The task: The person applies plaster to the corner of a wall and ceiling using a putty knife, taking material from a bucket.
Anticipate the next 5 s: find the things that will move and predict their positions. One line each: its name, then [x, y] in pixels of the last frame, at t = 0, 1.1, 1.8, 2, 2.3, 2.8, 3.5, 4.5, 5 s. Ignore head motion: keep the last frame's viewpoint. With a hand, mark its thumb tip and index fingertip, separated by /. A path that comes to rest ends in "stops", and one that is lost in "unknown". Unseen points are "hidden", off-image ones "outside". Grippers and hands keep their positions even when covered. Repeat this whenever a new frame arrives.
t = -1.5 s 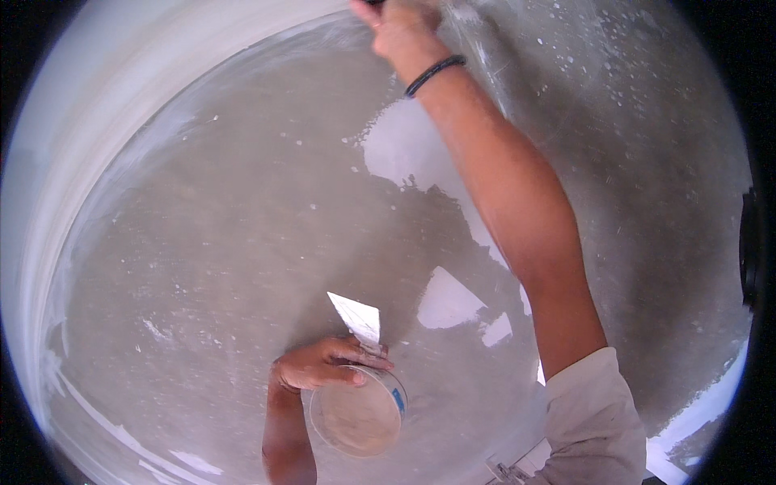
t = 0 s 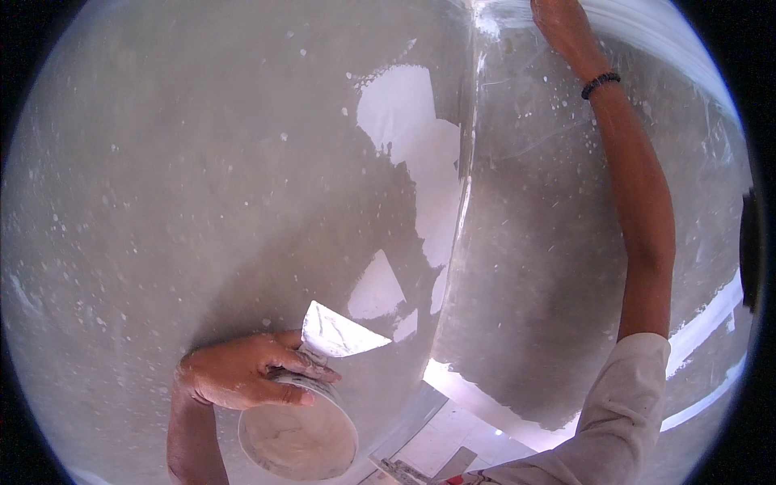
small plastic plaster bucket: [298, 430] [303, 428] [306, 430] [303, 429] [306, 429] [304, 430] [292, 419] [291, 426] [286, 419]
metal putty knife: [335, 336] [362, 331] [366, 326] [364, 322] [368, 324] [350, 326] [295, 302] [292, 319] [271, 302]
black rectangular scraper tool: hidden outside outside outside outside [535, 0] [470, 26] [456, 23] [449, 22]
left hand: [315, 406]/[330, 380] [322, 405]/[338, 376] [323, 401]/[338, 373] [324, 399]/[338, 373] [322, 405]/[339, 375] [322, 402]/[335, 374] [301, 384]/[315, 359] [299, 395]/[315, 368] [284, 389]/[301, 360]
right hand: outside outside [573, 5]/outside [544, 10]/outside [527, 5]/outside [560, 0]/outside [465, 30]/[485, 22] [468, 9]/outside [448, 23]/[452, 29]

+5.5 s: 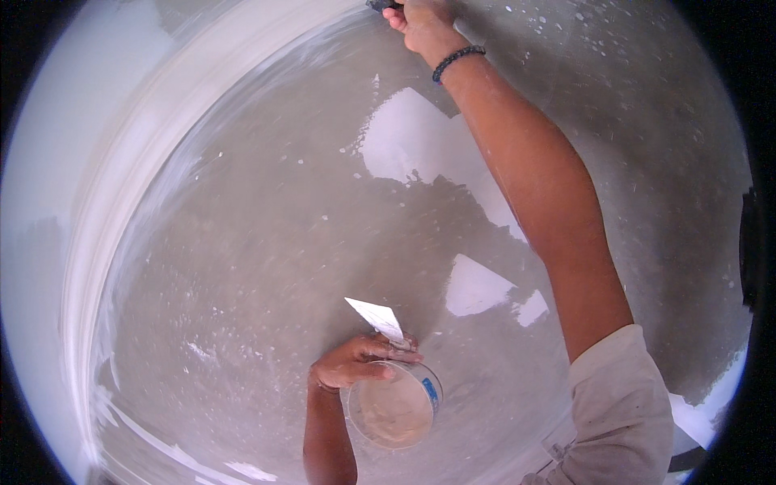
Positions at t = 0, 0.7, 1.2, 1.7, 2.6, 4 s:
black rectangular scraper tool: [383, 5] [403, 12] [384, 9] [364, 7] outside [402, 9]
right hand: outside [401, 13]/[405, 15] outside outside outside [400, 11]/[414, 3]

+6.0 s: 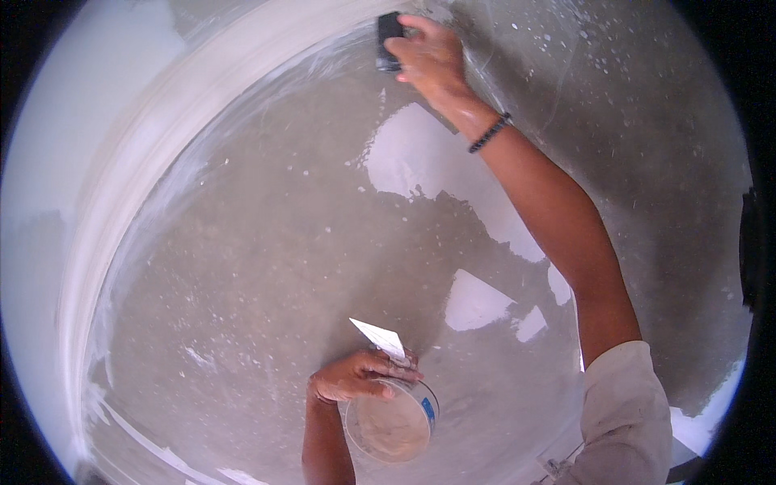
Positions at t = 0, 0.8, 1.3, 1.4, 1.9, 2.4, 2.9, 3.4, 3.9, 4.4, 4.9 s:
small plastic plaster bucket: [390, 420] [394, 425] [388, 421] [391, 420] [391, 418] [390, 420] [393, 417] [401, 415] [442, 433] [505, 461] [509, 479]
metal putty knife: [386, 341] [409, 347] [389, 340] [390, 338] [378, 335] [374, 340] [379, 333] [409, 328] [452, 352] [480, 414] [481, 438]
black rectangular scraper tool: [389, 41] [404, 32] [413, 27] [423, 20] outside [333, 13] [315, 23] [532, 308] [605, 410] [600, 431] [571, 452]
left hand: [392, 400]/[414, 377] [399, 406]/[421, 383] [394, 398]/[416, 378] [394, 397]/[416, 375] [387, 396]/[410, 375] [386, 397]/[410, 378] [389, 395]/[411, 375] [407, 391]/[426, 369] [442, 411]/[458, 394] [490, 443]/[499, 437] [493, 465]/[501, 461]
right hand: [387, 47]/[399, 25] outside [423, 31]/[425, 5] [422, 29]/[431, 5] outside [339, 4]/outside [317, 21]/[341, 10] [535, 318]/[535, 281] [607, 414]/[607, 398] [610, 427]/[602, 422] [582, 453]/[579, 440]

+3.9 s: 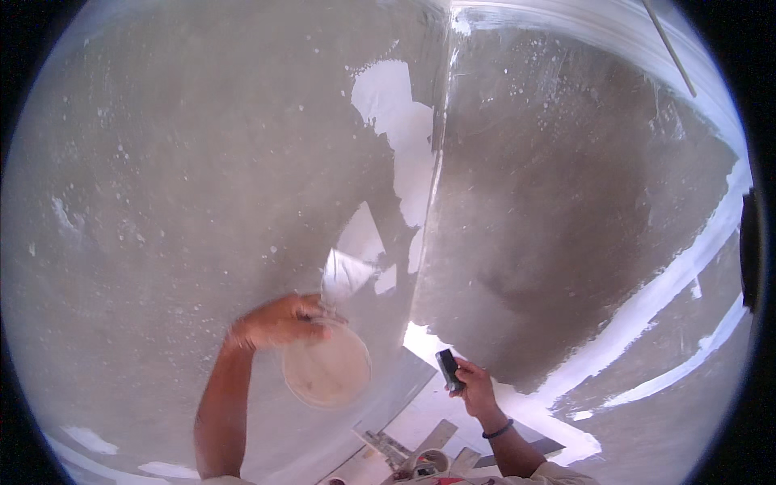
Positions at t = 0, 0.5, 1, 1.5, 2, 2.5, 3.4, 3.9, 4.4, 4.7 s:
small plastic plaster bucket: [326, 363] [364, 408] [367, 429] [388, 432] [397, 431] [408, 451] [411, 451] [397, 448] [331, 410] [315, 370]
metal putty knife: [343, 278] [331, 359] [330, 387] [350, 397] [346, 400] [371, 394] [384, 397] [369, 397] [296, 339] [288, 279]
black rectangular scraper tool: [450, 370] [418, 385] [399, 394] [392, 399] [346, 332] stops
left hand: [330, 337]/[339, 323] [347, 388]/[350, 385] [349, 413]/[352, 411] [371, 418]/[371, 413] [372, 417]/[381, 413] [383, 424]/[390, 420] [391, 420]/[399, 428] [378, 419]/[387, 425] [310, 374]/[323, 381] [297, 321]/[314, 331]
right hand: [455, 371]/[450, 360] [463, 379]/[451, 377] [443, 399]/[433, 390] [432, 425]/[426, 412] [413, 443]/[404, 430] [409, 432]/[404, 426] [409, 437]/[411, 431] [406, 436]/[407, 430] [437, 248]/[428, 250] [453, 97]/[442, 94]

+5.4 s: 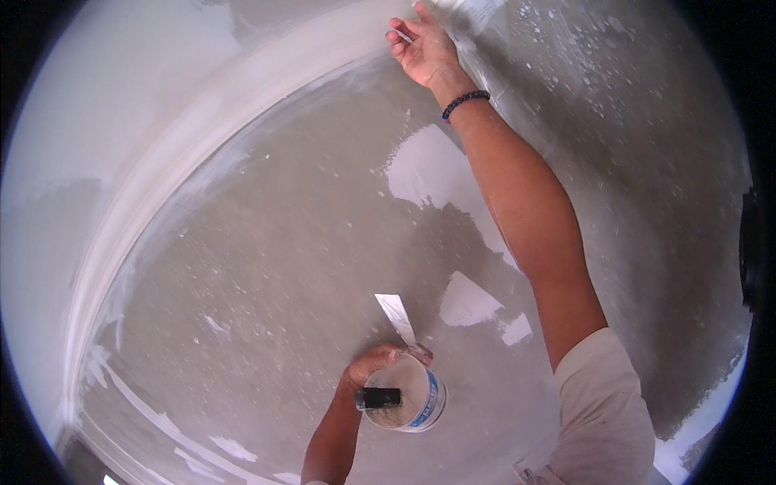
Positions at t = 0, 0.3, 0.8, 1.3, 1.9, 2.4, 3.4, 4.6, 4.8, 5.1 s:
metal putty knife: [396, 318] [400, 321] [401, 323] [404, 324] [404, 327] [404, 328] [406, 331] [402, 331] [409, 330] [410, 329]
left hand: [390, 357]/[421, 362] [393, 358]/[424, 366] [392, 365]/[424, 369] [394, 367]/[425, 370] [397, 367]/[426, 372] [398, 370]/[427, 373] [400, 369]/[428, 374] stops
right hand: [406, 19]/[413, 6] [398, 15]/outside [391, 10]/outside [374, 17]/[396, 6] [385, 28]/[421, 5] [388, 30]/outside [402, 34]/[426, 1] [398, 36]/[422, 7] [399, 30]/[430, 4] [379, 29]/[406, 5]

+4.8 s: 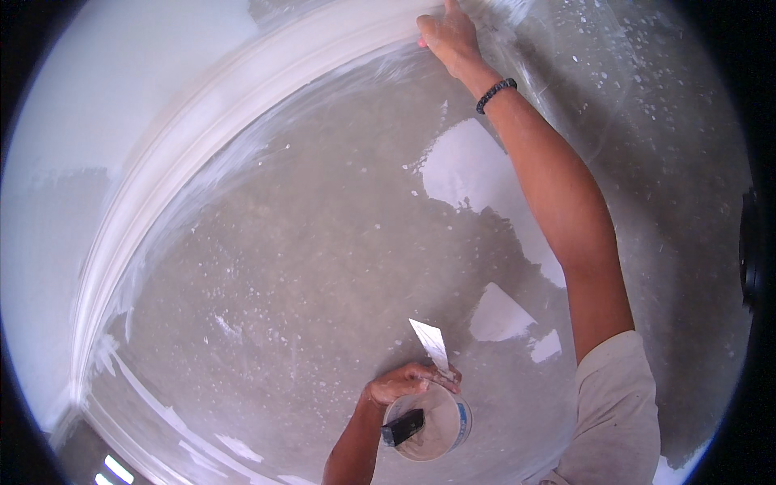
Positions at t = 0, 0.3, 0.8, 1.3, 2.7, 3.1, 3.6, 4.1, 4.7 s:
small plastic plaster bucket: [428, 421] [429, 421] [425, 422] [426, 423] [428, 419] [425, 422] [437, 419] [445, 425] [448, 417]
metal putty knife: [430, 344] [432, 344] [428, 346] [428, 346] [427, 344] [427, 344] [448, 331] [457, 331] [461, 333]
black rectangular scraper tool: [404, 427] [404, 427] [404, 427] [404, 427] [404, 427] [404, 427] [404, 427] [417, 418] [499, 331]
left hand: [421, 389]/[449, 392] [423, 390]/[450, 393] [422, 390]/[449, 394] [423, 388]/[450, 393] [419, 389]/[448, 392] [419, 391]/[448, 394] [437, 377]/[455, 384] [449, 373]/[461, 385] [448, 380]/[462, 384]
right hand: [426, 21]/outside [404, 19]/outside [435, 29]/outside [429, 13]/outside [452, 56]/[451, 29] [522, 265]/[505, 236] [467, 435]/[447, 413] [424, 422]/[420, 411] [518, 348]/[486, 326]

